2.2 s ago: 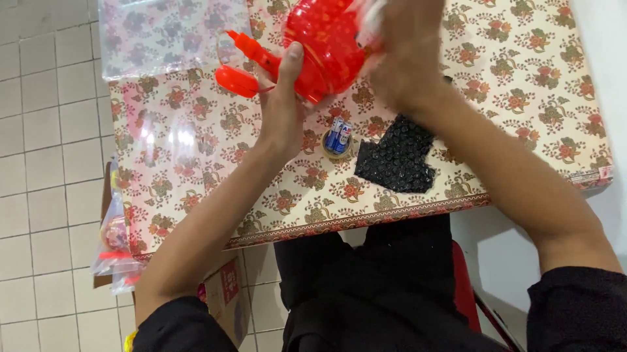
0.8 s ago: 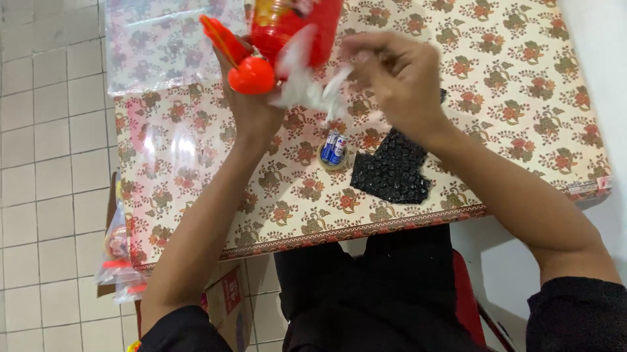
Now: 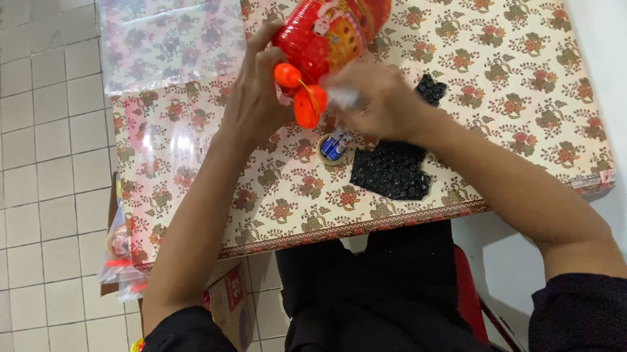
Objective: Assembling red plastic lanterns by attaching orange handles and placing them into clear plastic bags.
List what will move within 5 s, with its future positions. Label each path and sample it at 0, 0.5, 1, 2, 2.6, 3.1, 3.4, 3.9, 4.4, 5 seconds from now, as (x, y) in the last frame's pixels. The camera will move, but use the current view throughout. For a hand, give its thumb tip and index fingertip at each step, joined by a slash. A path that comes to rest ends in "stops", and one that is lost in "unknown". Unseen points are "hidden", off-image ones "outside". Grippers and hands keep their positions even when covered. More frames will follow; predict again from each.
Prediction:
red plastic lantern with orange handle: (331, 29) (335, 37) (339, 50) (351, 43) (358, 68) (356, 52) (351, 38) (348, 35) (325, 20) (316, 25)
crumpled white tissue: (343, 98) (371, 16) (364, 61) (367, 68) (359, 27) (353, 36) outside outside (378, 0) (388, 1)
left hand: (312, 89)/(285, 55) (315, 96)/(306, 71) (316, 87)/(302, 77) (330, 88)/(326, 71) (345, 103)/(361, 106) (329, 91)/(332, 71) (313, 71)/(318, 52) (312, 72)/(312, 45) (292, 60)/(277, 36) (247, 37)/(254, 72)
right hand: (330, 101)/(330, 89) (327, 82)/(320, 35) (348, 72)/(357, 1) (362, 65)/(359, 56) (383, 62)/(363, 28) (362, 71)/(350, 18) (393, 31)/outside (395, 9)/(396, 6) (373, 21)/(377, 20) (380, 13)/(386, 8)

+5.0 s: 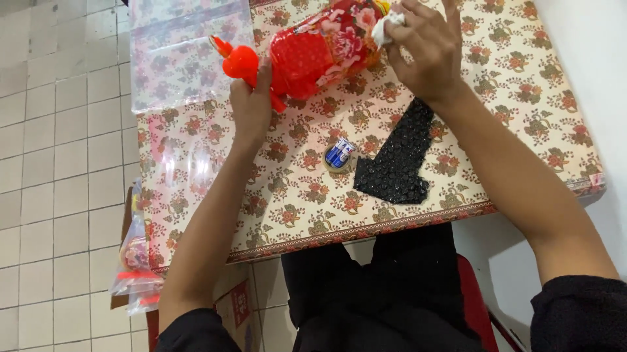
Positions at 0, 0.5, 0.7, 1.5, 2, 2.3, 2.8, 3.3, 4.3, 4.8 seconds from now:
red plastic lantern with orange handle: (325, 49) (337, 48) (339, 50) (327, 40) (326, 43) (318, 47) (334, 90) (316, 41) (127, 77) (106, 84)
crumpled white tissue: (387, 27) (349, 63) (370, 32) (349, 67) (402, 55) (376, 82) stops
clear plastic bag: (188, 57) (188, 57) (188, 57) (188, 57) (188, 57) (188, 57) (188, 57) (188, 57) (220, 52) (280, 54)
left hand: (265, 60)/(270, 89) (286, 57)/(291, 88) (282, 55)/(293, 80) (266, 59)/(285, 79) (251, 56)/(270, 73) (246, 60)/(261, 78) (250, 65)/(264, 57) (303, 89)/(284, 61) (75, 85)/(69, 69) (32, 117)/(63, 70)
right hand: (381, 37)/(386, 34) (345, 79)/(338, 58) (363, 52)/(367, 26) (344, 62)/(345, 54) (391, 47)/(397, 46) (394, 60)/(390, 58) (379, 122)/(367, 58) (351, 102)/(373, 50) (260, 78)/(255, 87) unknown

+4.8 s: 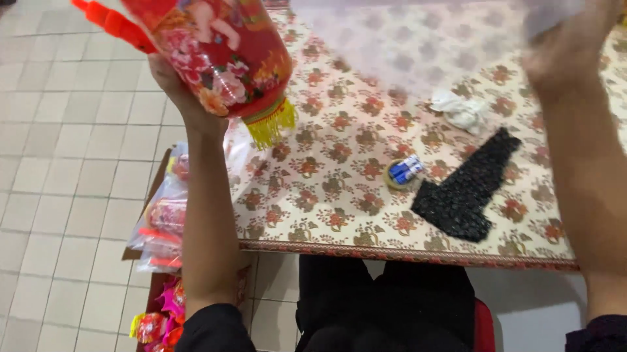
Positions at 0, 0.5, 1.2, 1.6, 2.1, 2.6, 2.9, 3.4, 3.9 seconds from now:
red plastic lantern with orange handle: (223, 51) (323, 70) (325, 64) (352, 72) (374, 93) (381, 81) (465, 71) (446, 62) (451, 66)
clear plastic bag: (385, 62) (479, 85) (504, 74) (524, 58) (532, 66) (504, 78) (538, 74) (513, 78) (476, 85)
left hand: (156, 65)/(189, 28) (299, 64)/(294, 63) (319, 109)/(292, 45) (335, 125)/(321, 65) (363, 108)/(366, 98) (355, 117)/(346, 51) (395, 137)/(392, 76) (383, 110)/(361, 69) (344, 102)/(354, 83)

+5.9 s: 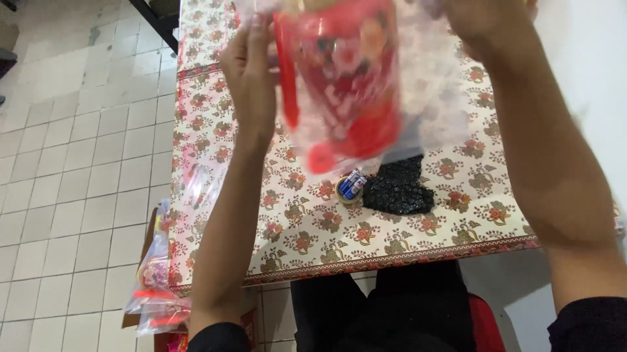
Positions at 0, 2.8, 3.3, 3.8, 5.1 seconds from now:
red plastic lantern with orange handle: (345, 78) (272, 119) (159, 231) (61, 326) (140, 305)
clear plastic bag: (367, 88) (283, 131) (173, 238) (79, 331) (136, 300)
left hand: (260, 22)/(288, 26) (186, 111)/(209, 102) unknown
right hand: outside/(406, 3) (288, 108)/(312, 40) unknown

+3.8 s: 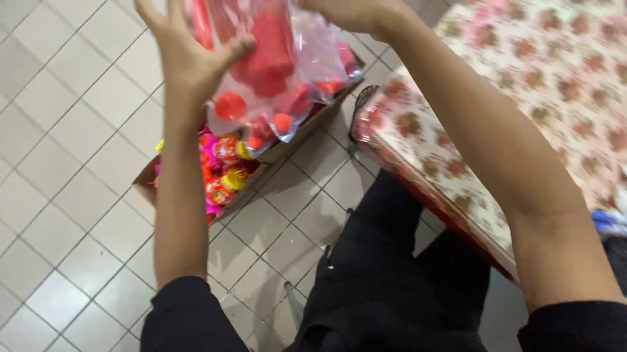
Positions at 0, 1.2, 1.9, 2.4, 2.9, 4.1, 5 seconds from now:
red plastic lantern with orange handle: (260, 44) (265, 85) stops
left hand: (261, 36)/outside (458, 27)/outside outside outside outside outside outside
right hand: (303, 15)/(320, 26) (504, 6)/outside unknown

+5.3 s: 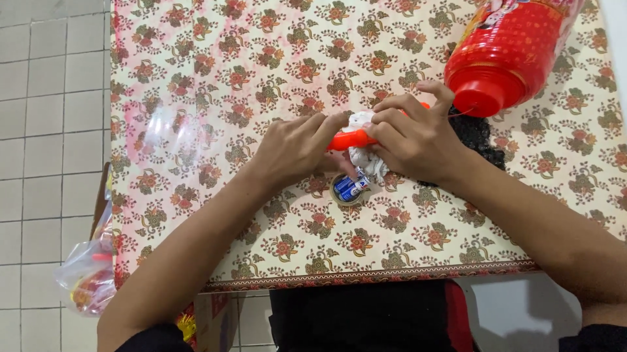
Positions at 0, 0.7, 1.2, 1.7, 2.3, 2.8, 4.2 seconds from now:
orange lantern handle: (343, 141) (349, 136) (349, 134) (347, 134) (328, 115) (332, 123) (327, 131)
blue and white battery: (348, 183) (348, 183) (348, 183) (339, 163) (333, 170) (333, 170) (345, 146)
blue and white battery: (355, 190) (355, 190) (355, 190) (355, 190) (355, 190) (344, 191) (387, 169)
left hand: (355, 164)/(347, 126) (352, 141)/(347, 128) (355, 145)/(348, 125) (352, 146)/(349, 127) (335, 120)/(335, 118) (333, 131)/(341, 121) (342, 155)/(338, 137)
right hand: (356, 140)/(378, 134) (359, 129)/(381, 131) (359, 128)/(376, 131) (366, 121)/(374, 132) (370, 126)/(363, 114) (350, 194)/(345, 176) (386, 147)/(385, 154)

